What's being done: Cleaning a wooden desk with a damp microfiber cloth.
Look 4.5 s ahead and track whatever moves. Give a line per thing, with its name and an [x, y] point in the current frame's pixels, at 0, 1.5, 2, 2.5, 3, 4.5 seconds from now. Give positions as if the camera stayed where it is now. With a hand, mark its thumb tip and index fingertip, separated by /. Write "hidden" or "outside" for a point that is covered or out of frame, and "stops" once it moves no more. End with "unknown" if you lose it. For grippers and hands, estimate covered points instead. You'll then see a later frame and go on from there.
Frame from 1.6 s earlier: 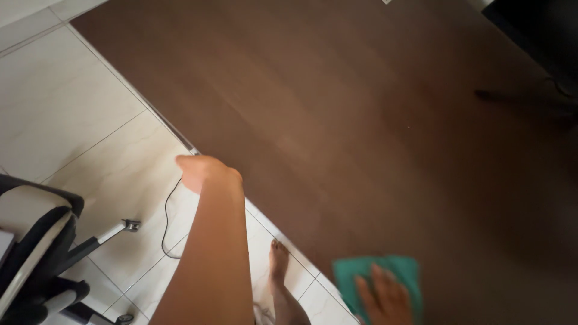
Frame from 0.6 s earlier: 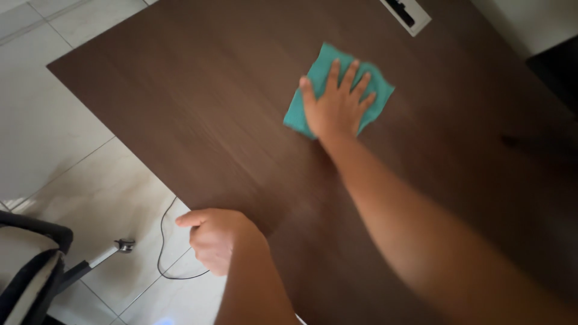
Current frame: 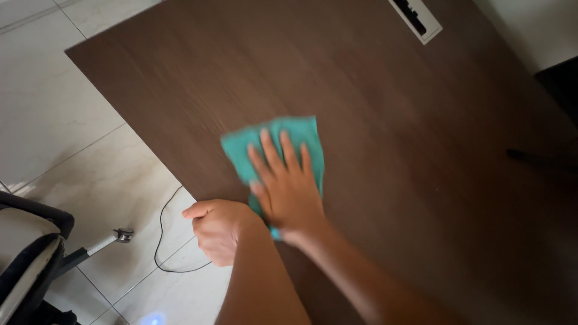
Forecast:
teal microfiber cloth: [275, 167] [468, 158] [483, 69] [397, 111] [395, 79] outside
left hand: [181, 212]/[227, 215] [174, 219]/[207, 228] [175, 218]/[202, 225] [191, 199]/[219, 209] [178, 217]/[218, 226] [116, 242]/[140, 238]
right hand: [258, 184]/[258, 146] [447, 145]/[482, 136] [462, 44]/[492, 36] [409, 92]/[442, 82] [369, 72]/[396, 52] outside

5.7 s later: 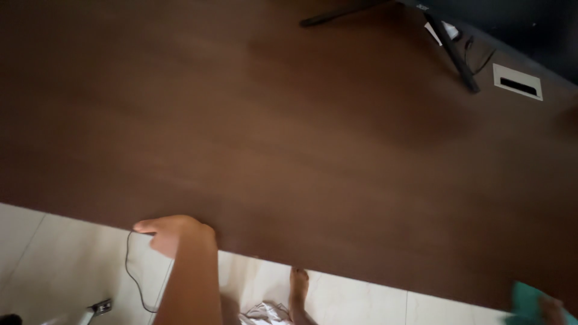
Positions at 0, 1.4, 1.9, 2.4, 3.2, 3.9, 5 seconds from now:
teal microfiber cloth: [533, 305] [353, 148] [391, 155] [360, 69] [388, 157] [131, 180] [352, 164]
left hand: [137, 226]/[169, 224] [131, 234]/[156, 246] [128, 238]/[152, 250] [130, 242]/[153, 253] [124, 235]/[146, 244] [73, 230]/[119, 215] outside
right hand: [420, 273]/[416, 258] [354, 135]/[355, 135] [374, 130]/[396, 112] [337, 46]/[368, 46] [340, 136]/[352, 118] [77, 190]/[103, 149] [330, 137]/[364, 134]

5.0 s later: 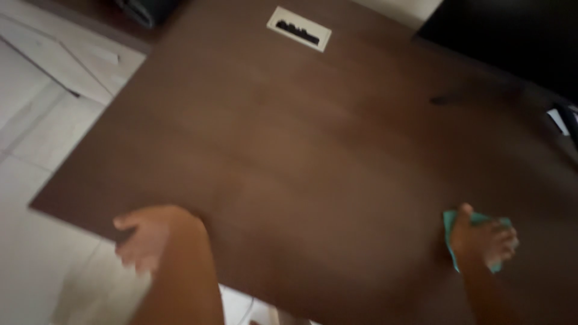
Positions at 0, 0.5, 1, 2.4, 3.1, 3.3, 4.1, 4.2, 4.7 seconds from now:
teal microfiber cloth: [477, 239] [393, 105] [409, 58] [353, 76] [288, 58] [286, 49] [370, 87] [377, 81] [319, 24]
right hand: [455, 207]/[489, 208] [377, 83]/[408, 81] [393, 35]/[420, 37] [340, 60]/[358, 52] [268, 47]/[284, 31] [263, 35]/[278, 18] [354, 70]/[380, 64] [365, 58]/[392, 58] [301, 3]/outside

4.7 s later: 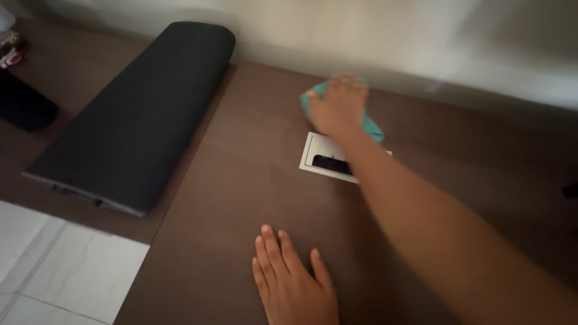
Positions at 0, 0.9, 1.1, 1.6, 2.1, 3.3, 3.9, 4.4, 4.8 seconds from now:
teal microfiber cloth: [341, 110] [225, 169] [241, 182] [362, 95] [427, 113] [266, 135] [227, 193] [215, 228] outside
left hand: [311, 249]/[277, 232] [326, 256]/[285, 232] [322, 252]/[282, 230] [310, 251]/[275, 229] [312, 251]/[277, 233] [321, 248]/[287, 230] [330, 246]/[293, 221] outside outside
right hand: [311, 91]/[338, 73] [186, 181]/[194, 141] [204, 195]/[206, 148] [348, 81]/[368, 83] [408, 85]/[427, 89] [231, 139]/[247, 102] [188, 219]/[184, 176] [171, 268]/[170, 213] outside

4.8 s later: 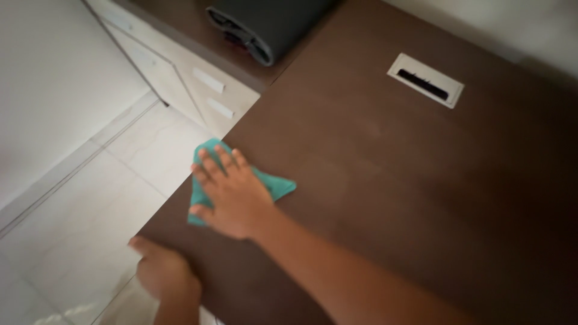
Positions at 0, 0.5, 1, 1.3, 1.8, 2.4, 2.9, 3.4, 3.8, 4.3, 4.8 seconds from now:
teal microfiber cloth: [232, 184] [253, 150] [236, 174] [198, 226] outside [296, 243] [274, 123] [283, 218] [375, 235] [376, 96] [310, 304]
left hand: [132, 240]/[163, 252] [136, 241]/[167, 252] [146, 236]/[177, 243] [155, 251]/[182, 235] [156, 232]/[180, 238] [160, 242]/[181, 259] [160, 243]/[181, 266] [157, 243]/[179, 266] [162, 243]/[182, 267] [160, 243]/[180, 264] [154, 239]/[178, 254]
right hand: [193, 210]/[196, 164] [220, 151]/[227, 137] [190, 177]/[204, 168] [160, 246]/[155, 213] outside/[357, 319] [260, 233]/[280, 195] [238, 112]/[261, 88] [253, 236]/[258, 195] [344, 227]/[368, 192] [349, 87]/[377, 70] outside/[289, 284]

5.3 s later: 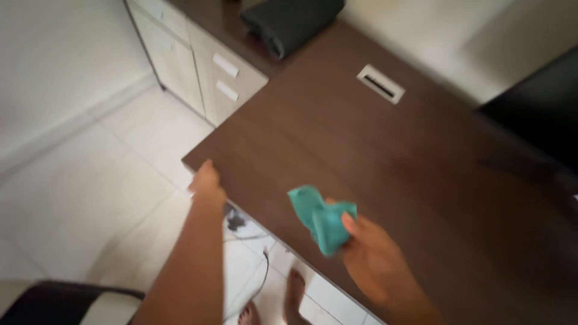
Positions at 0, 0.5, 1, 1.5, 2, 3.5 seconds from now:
teal microfiber cloth: [322, 219] [293, 219] [261, 296] [339, 272] [399, 227] [326, 88]
left hand: [192, 158]/[192, 179] [283, 204]/[294, 192] [270, 269]/[253, 264] [278, 266]/[266, 253] [300, 182]/[288, 174] [211, 159]/[183, 156]
right hand: [349, 220]/[324, 213] [352, 197]/[311, 185] [297, 294]/[286, 270] [378, 259]/[369, 252] [410, 221]/[435, 209] [302, 79]/[320, 64]

